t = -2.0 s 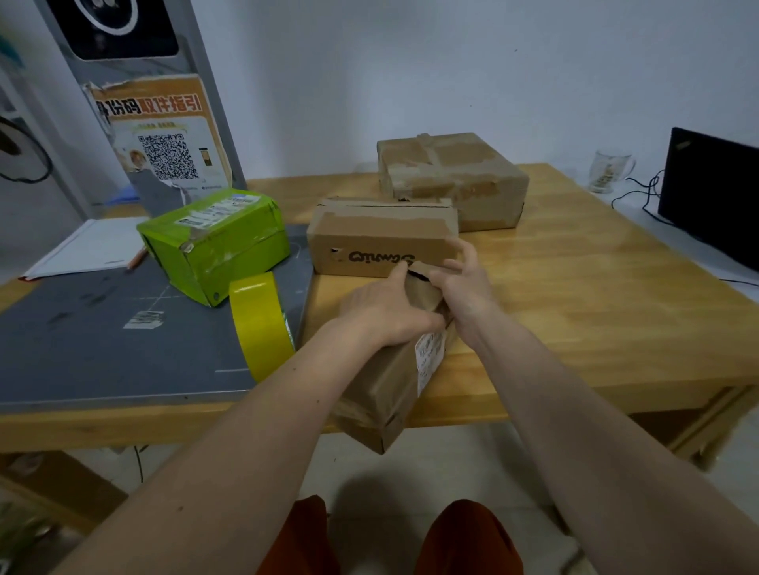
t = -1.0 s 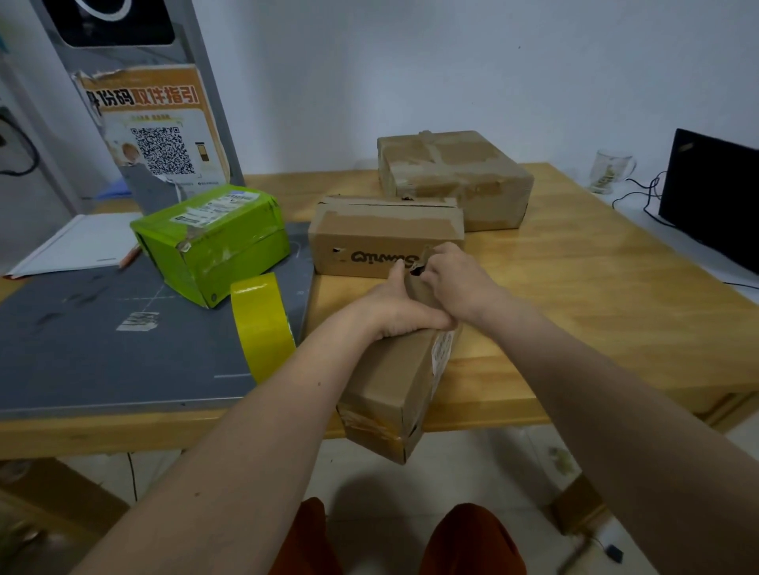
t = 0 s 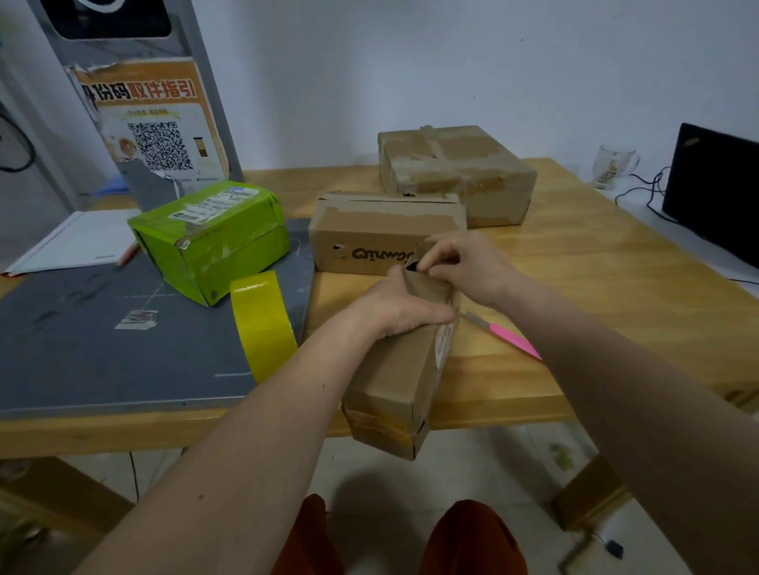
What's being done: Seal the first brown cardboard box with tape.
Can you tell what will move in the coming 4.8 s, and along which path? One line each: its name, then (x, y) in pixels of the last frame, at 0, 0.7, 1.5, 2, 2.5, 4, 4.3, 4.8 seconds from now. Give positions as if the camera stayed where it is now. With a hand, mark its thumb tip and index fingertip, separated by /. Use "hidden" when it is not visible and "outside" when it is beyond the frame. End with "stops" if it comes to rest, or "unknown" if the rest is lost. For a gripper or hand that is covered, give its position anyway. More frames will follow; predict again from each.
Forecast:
yellow packing tape roll: (263, 325) (263, 325) (263, 325) (263, 325) (263, 325) (263, 325) (271, 331) (269, 267)
left hand: (453, 312)/(408, 276) (453, 313)/(413, 282) (452, 312)/(406, 278) (451, 313)/(408, 279) (451, 310)/(403, 251) (197, 300)/(216, 297) (300, 387)/(274, 354) (287, 335)/(266, 311)
right hand: (433, 271)/(417, 270) (431, 273)/(432, 280) (413, 247)/(407, 244) (418, 250)/(403, 230) (438, 268)/(416, 257) (267, 280)/(306, 257) (231, 337)/(254, 324) (237, 280)/(265, 246)

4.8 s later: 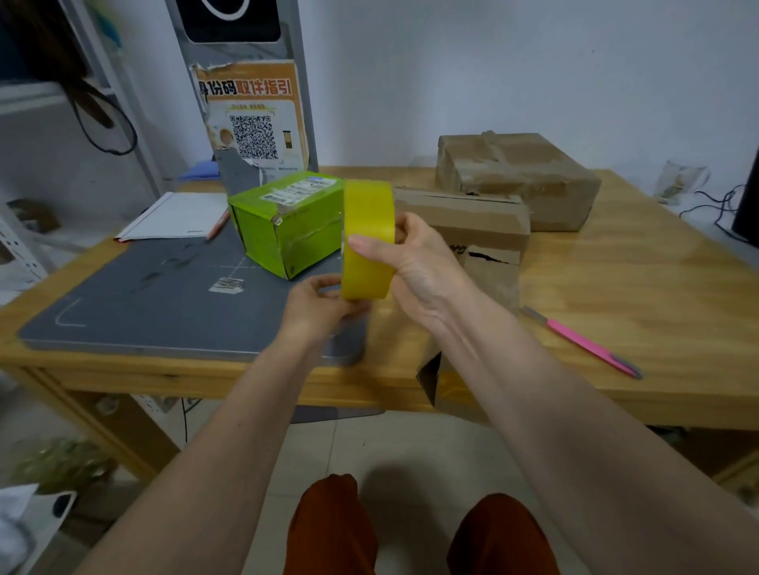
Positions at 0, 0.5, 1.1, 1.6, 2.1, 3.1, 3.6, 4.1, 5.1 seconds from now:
long brown cardboard box with white label: (486, 308) (486, 308) (486, 308) (486, 308) (486, 308) (483, 319) (503, 314) (508, 323) (510, 320)
yellow packing tape roll: (368, 239) (490, 150) (536, 159) (580, 224) (577, 245) (573, 253) (569, 253) (564, 258) (564, 267)
left hand: (367, 304)/(351, 281) (448, 235)/(457, 236) (483, 230)/(485, 220) (447, 235)/(456, 242) (448, 246)/(435, 255) (454, 278)/(444, 269) (515, 293)/(484, 243) (509, 294)/(463, 248) (512, 292)/(496, 241)
right hand: (346, 246)/(369, 220) (571, 100)/(522, 125) (542, 197)/(555, 165) (600, 231)/(619, 213) (593, 252)/(609, 238) (585, 265)/(601, 250) (586, 261)/(601, 246) (580, 266)/(594, 252) (575, 276)/(594, 262)

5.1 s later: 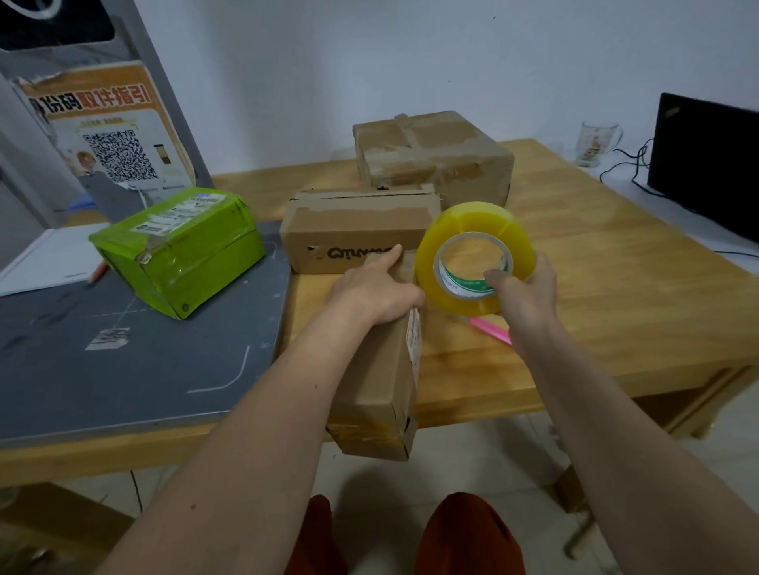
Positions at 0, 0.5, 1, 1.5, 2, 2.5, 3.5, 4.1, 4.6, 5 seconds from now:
long brown cardboard box with white label: (382, 362) (360, 359) (368, 359) (361, 361) (356, 363) (354, 369) (361, 372) (357, 355) (352, 364) (343, 361)
yellow packing tape roll: (476, 260) (459, 266) (415, 241) (453, 251) (458, 251) (439, 252) (458, 275) (408, 220) (362, 215) (407, 219)
left hand: (421, 300)/(401, 242) (372, 291)/(358, 256) (349, 300)/(335, 276) (350, 300)/(330, 281) (349, 301)/(337, 280) (405, 300)/(356, 260) (407, 317)/(374, 266) (361, 275)/(351, 262) (410, 315)/(381, 280) (396, 308)/(349, 282)
right hand: (486, 270)/(501, 252) (482, 267)/(487, 243) (418, 261)/(439, 247) (457, 266)/(468, 250) (467, 261)/(471, 241) (453, 262)/(459, 234) (444, 293)/(452, 293) (399, 248)/(412, 251) (372, 238)/(397, 232) (403, 242)/(418, 239)

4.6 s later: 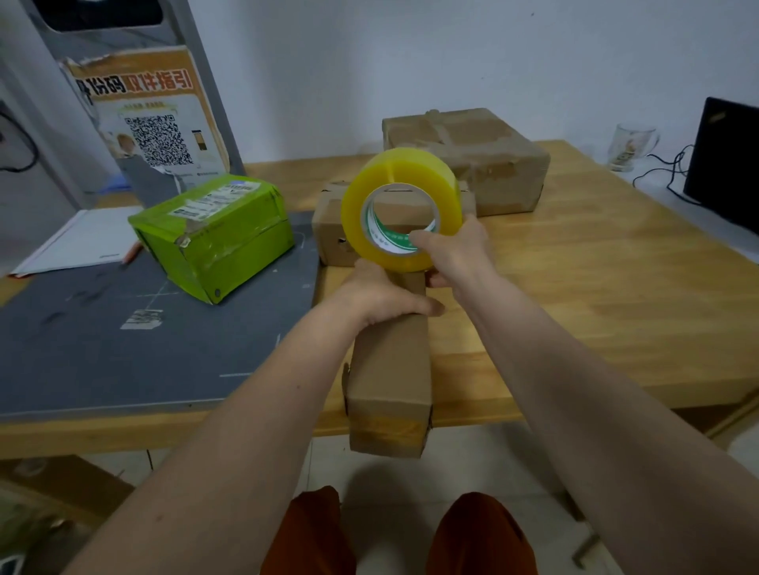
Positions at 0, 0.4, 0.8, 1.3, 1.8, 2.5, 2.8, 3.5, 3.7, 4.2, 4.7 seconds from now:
long brown cardboard box with white label: (390, 358) (380, 354) (380, 352) (378, 348) (392, 337) (389, 357) (402, 361) (402, 357) (402, 354) stops
yellow packing tape roll: (401, 210) (446, 216) (450, 216) (469, 226) (468, 239) (364, 235) (366, 233) (432, 228) (427, 226) (405, 225) (409, 218)
left hand: (448, 312)/(416, 276) (433, 304)/(382, 276) (430, 299)/(373, 268) (432, 297)/(398, 276) (420, 277)/(403, 270) (418, 309)/(350, 273) (428, 315)/(362, 285) (442, 320)/(365, 256) (434, 297)/(369, 257) (383, 284)/(368, 269) (402, 277)/(381, 264)
right hand: (410, 233)/(435, 228) (442, 238)/(454, 236) (430, 242)/(435, 260) (454, 242)/(456, 254) (456, 253)/(455, 263) (387, 239)/(392, 256) (377, 242)/(415, 242) (441, 224)/(452, 225) (435, 223)/(457, 233) (418, 216)/(426, 237) (419, 207)/(431, 224)

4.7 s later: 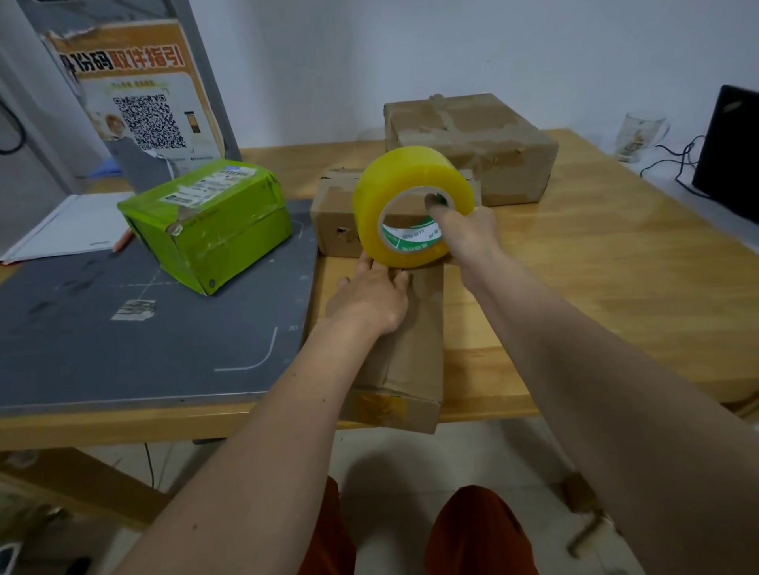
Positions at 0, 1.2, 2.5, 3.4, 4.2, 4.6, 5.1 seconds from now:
long brown cardboard box with white label: (403, 344) (400, 345) (400, 350) (392, 358) (406, 378) (432, 384) (430, 380)
yellow packing tape roll: (413, 207) (468, 217) (502, 244) (483, 268) (471, 259) stops
pink utility knife: (541, 332) (541, 332) (541, 332) (541, 332) (552, 329) (582, 332) (528, 315)
left hand: (404, 269)/(382, 255) (397, 274)/(377, 244) (453, 310)/(403, 244) (428, 298)/(378, 251) (424, 292)/(405, 270) (447, 301)/(405, 289) (423, 298)/(414, 304)
right hand: (423, 195)/(435, 214) (476, 212)/(481, 212) (499, 255)/(515, 246) (482, 270)/(492, 262) (527, 319)/(542, 319) (522, 297)/(521, 312) (465, 288)/(460, 281)

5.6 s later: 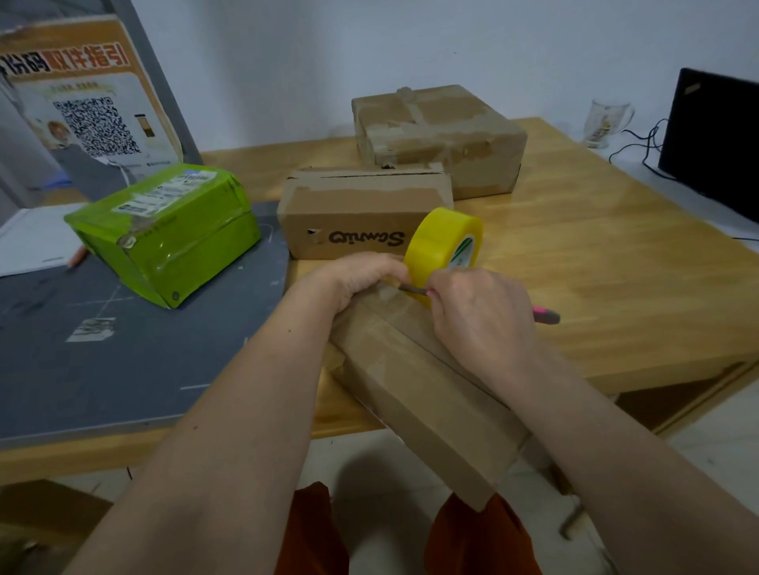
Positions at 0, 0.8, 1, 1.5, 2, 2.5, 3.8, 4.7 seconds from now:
long brown cardboard box with white label: (421, 385) (420, 386) (421, 384) (425, 383) (434, 380) (446, 387) stops
yellow packing tape roll: (444, 250) (444, 250) (444, 250) (444, 250) (444, 257) (443, 257) (469, 203) (420, 232)
pink utility knife: (486, 303) (486, 303) (484, 299) (496, 304) (465, 315) (500, 324) stops
left hand: (417, 290)/(424, 286) (408, 289)/(425, 280) (406, 291)/(422, 278) (403, 282)/(413, 271) (417, 286)/(412, 267) (412, 288)/(410, 259) (398, 224)/(411, 214) (382, 268)/(416, 252)
right hand: (431, 284)/(430, 283) (437, 295)/(432, 299) (428, 281)/(428, 285) (438, 276)/(443, 281) (480, 316)/(473, 320) (451, 273)/(478, 239) (500, 195)/(500, 204) (466, 220)/(493, 156)

